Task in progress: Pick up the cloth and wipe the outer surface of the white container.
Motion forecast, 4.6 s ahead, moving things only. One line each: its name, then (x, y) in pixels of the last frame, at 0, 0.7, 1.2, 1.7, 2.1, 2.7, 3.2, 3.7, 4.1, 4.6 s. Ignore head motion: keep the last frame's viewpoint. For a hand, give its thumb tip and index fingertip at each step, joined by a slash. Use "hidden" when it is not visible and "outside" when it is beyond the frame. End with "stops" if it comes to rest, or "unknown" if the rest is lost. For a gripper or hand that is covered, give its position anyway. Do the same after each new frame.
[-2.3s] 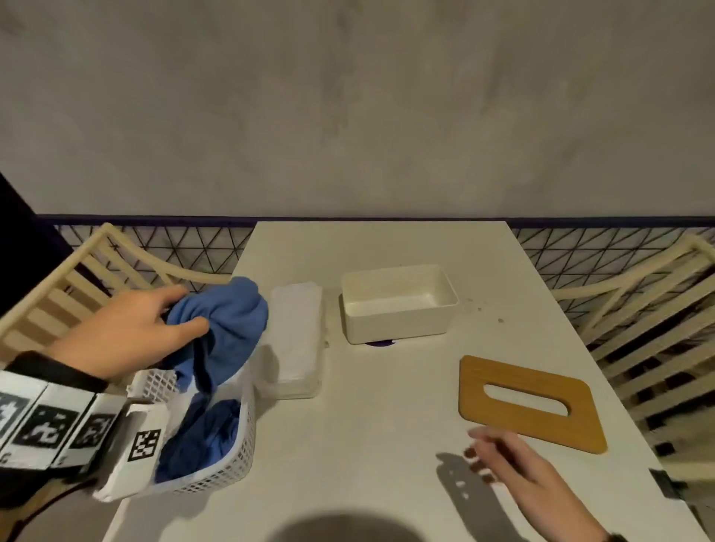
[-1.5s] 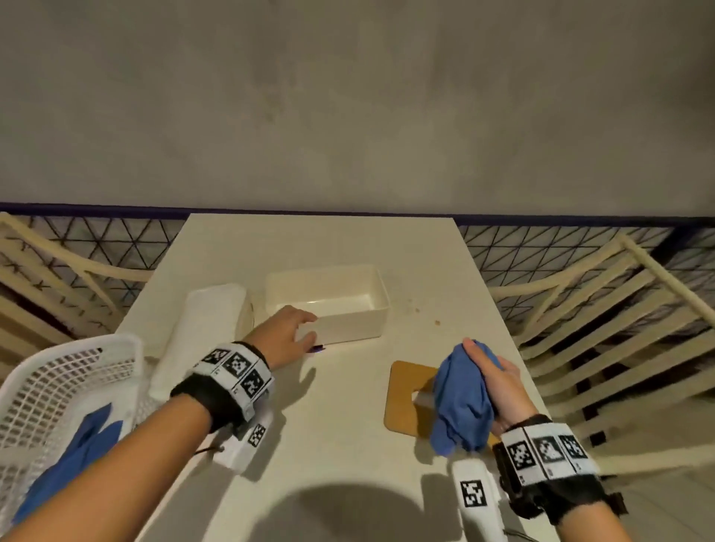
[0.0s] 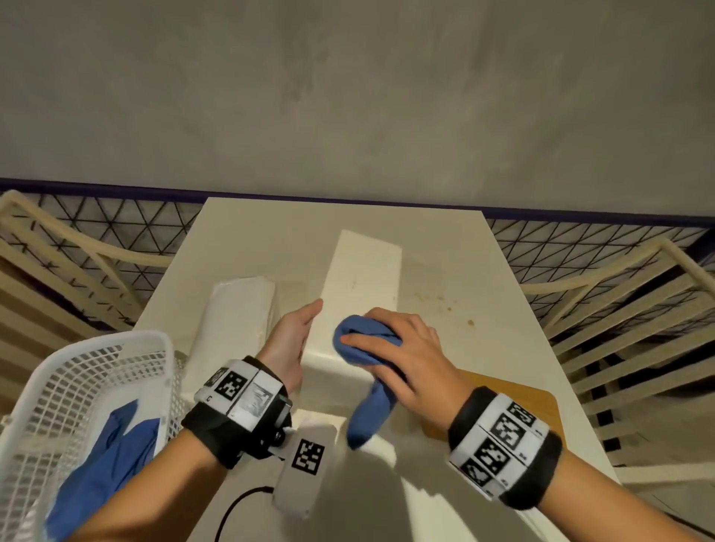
blue cloth: (366, 369) (369, 340) (390, 321) (372, 379) (363, 365) (363, 301) (335, 327) (355, 310) (363, 306) (433, 275)
white rectangular container: (355, 307) (362, 278) (361, 282) (351, 278) (337, 275) (340, 288) (337, 265) (332, 297) (335, 304) (373, 273)
left hand: (330, 299)/(346, 314) (330, 278)/(361, 282) (323, 263)/(337, 277) (312, 272)/(333, 296) (303, 272)/(313, 299) (317, 269)/(329, 304) (291, 242)/(330, 286) (312, 286)/(306, 317) (317, 293)/(313, 325) (371, 333)/(383, 286)
right hand: (363, 357)/(338, 338) (358, 316)/(340, 302) (379, 294)/(367, 275) (363, 341)/(344, 313) (353, 330)/(339, 300) (353, 261)/(353, 229) (310, 321)/(293, 290) (337, 260)/(333, 234) (358, 260)/(358, 233) (440, 217)/(422, 226)

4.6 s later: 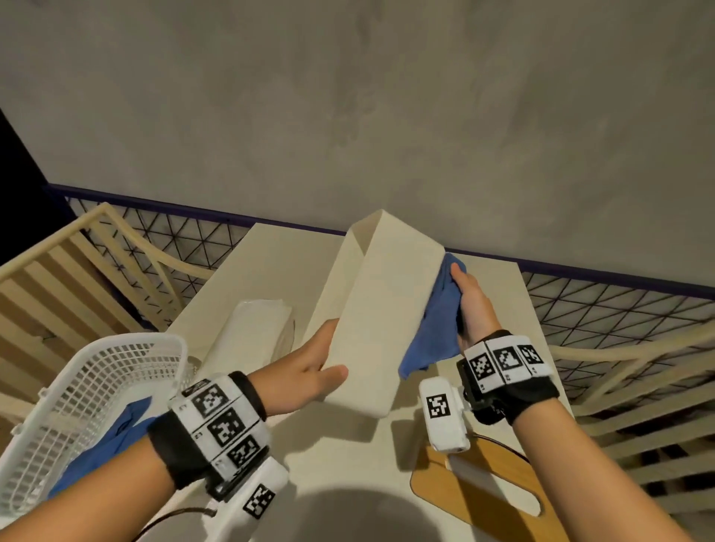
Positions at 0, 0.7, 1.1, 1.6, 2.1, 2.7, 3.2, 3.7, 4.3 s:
blue cloth: (438, 322) (438, 354) (434, 359) (444, 336) (421, 356) (416, 362) (401, 339) (392, 370) (388, 346)
white rectangular container: (377, 311) (382, 370) (379, 333) (389, 324) (377, 329) (394, 309) (398, 312) (372, 326) (366, 321)
left hand: (353, 369)/(371, 325) (338, 255)/(385, 280) (339, 270)/(381, 283) (352, 258)/(388, 262) (349, 272)/(386, 287) (353, 263)/(400, 287) (357, 252)/(406, 286) (357, 250)/(398, 287) (338, 285)/(333, 289)
right hand: (448, 265)/(433, 271) (426, 308)/(427, 300) (431, 317)/(433, 297) (447, 307)/(432, 272) (424, 332)/(400, 316) (425, 349)/(394, 331) (379, 316)/(369, 294) (371, 312)/(362, 298) (391, 299)/(382, 283)

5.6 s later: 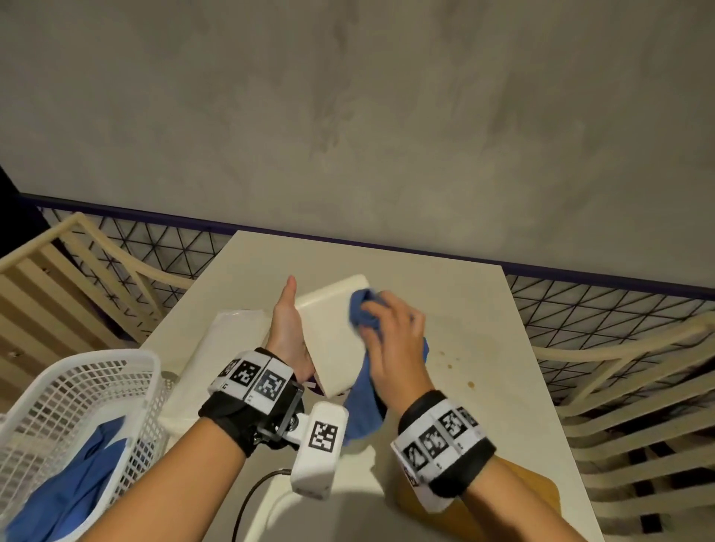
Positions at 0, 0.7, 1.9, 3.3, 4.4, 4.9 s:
blue cloth: (365, 369) (409, 381) (382, 399) (377, 373) (374, 395) (379, 379)
white rectangular container: (336, 333) (356, 343) (370, 308) (362, 334) (375, 305) (366, 310)
left hand: (294, 271)/(348, 296) (329, 323)/(359, 325) (339, 308)/(365, 322) (352, 355)/(350, 359) (334, 299)/(356, 304) (334, 293)/(348, 303)
right hand: (365, 321)/(357, 299) (411, 325)/(407, 313) (363, 398)/(342, 375) (364, 318)/(353, 300) (351, 412)/(336, 391) (381, 307)/(371, 294)

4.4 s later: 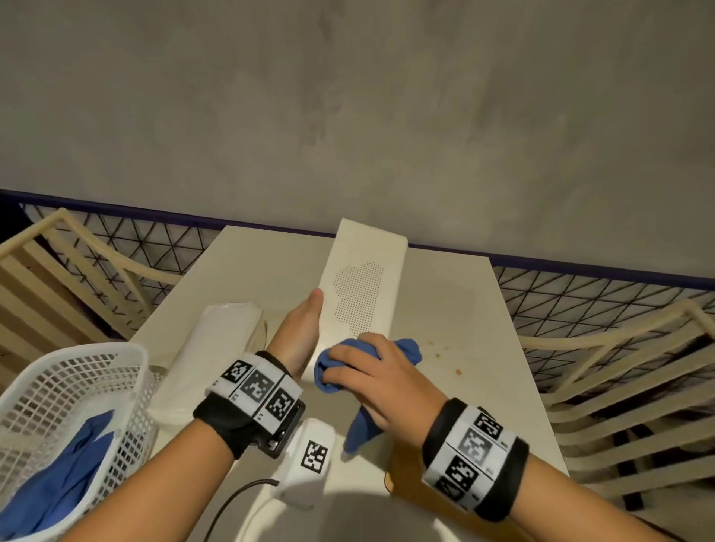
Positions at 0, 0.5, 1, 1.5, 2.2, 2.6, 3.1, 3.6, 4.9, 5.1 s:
blue cloth: (360, 380) (365, 364) (360, 374) (353, 347) (345, 358) (399, 351) (423, 379) (417, 383) (360, 367) (349, 359)
white rectangular container: (361, 293) (352, 297) (339, 325) (323, 341) (313, 343) (353, 317) (376, 392) (353, 348) (331, 350) (325, 348)
left hand: (320, 287)/(343, 293) (320, 281)/(334, 291) (314, 304)/(319, 338) (327, 339)/(314, 342) (319, 341)/(299, 356) (345, 337)/(341, 323) (353, 277)/(383, 303) (322, 292)/(361, 297) (311, 293)/(338, 301) (293, 285)/(325, 313)
right hand: (338, 397)/(322, 376) (366, 294)/(357, 283) (354, 308)/(346, 297) (348, 282)/(342, 263) (335, 300)/(330, 280) (424, 281)/(418, 287) (424, 310)/(417, 312) (411, 324)/(409, 315) (333, 308)/(324, 302) (328, 296)/(321, 280)

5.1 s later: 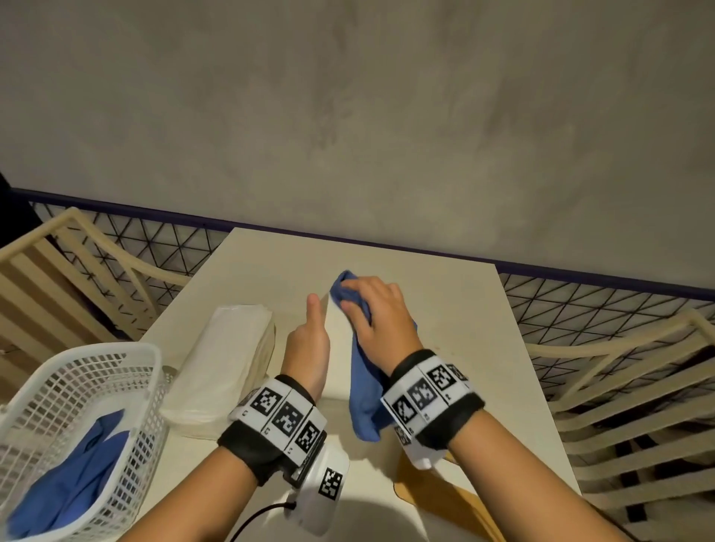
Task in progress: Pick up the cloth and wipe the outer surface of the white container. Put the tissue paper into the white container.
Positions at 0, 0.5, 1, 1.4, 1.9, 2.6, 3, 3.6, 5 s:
blue cloth: (364, 363) (363, 370) (377, 351) (352, 379) (365, 344) (359, 420) (396, 408) (439, 391) hidden
white rectangular container: (340, 352) (330, 343) (339, 340) (329, 339) (305, 339) (325, 337) (369, 327) (366, 336) (372, 341)
left hand: (310, 289)/(339, 317) (319, 296)/(318, 349) (298, 279)/(351, 317) (295, 292)/(343, 308) (270, 289)/(294, 304) (296, 285)/(319, 299) (395, 298)/(373, 293) (407, 360)/(416, 352) unknown
right hand: (344, 300)/(337, 285) (362, 297)/(356, 286) (319, 348)/(306, 331) (321, 338)/(308, 327) (373, 298)/(369, 287) (360, 336)/(352, 339) (393, 330)/(378, 342) (445, 348)/(439, 360) unknown

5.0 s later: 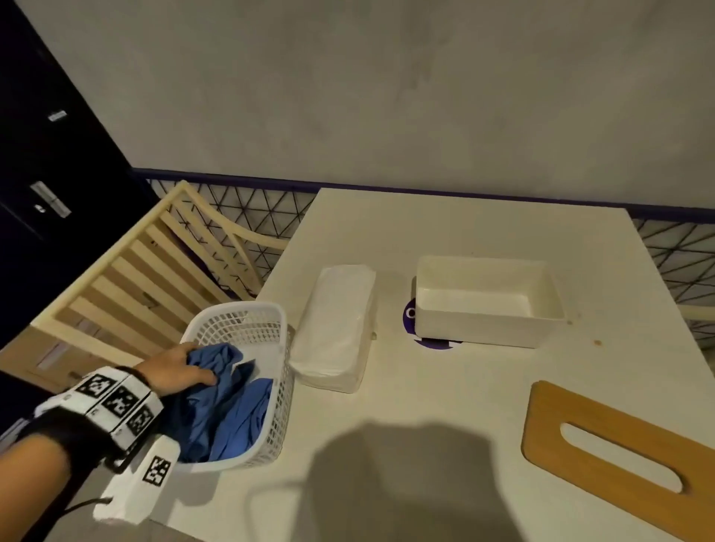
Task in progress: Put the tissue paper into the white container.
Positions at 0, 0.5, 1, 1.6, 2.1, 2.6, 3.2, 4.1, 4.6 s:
stack of white tissue paper: (335, 325) (335, 325) hidden hidden (422, 416) (422, 416) (427, 413) stops

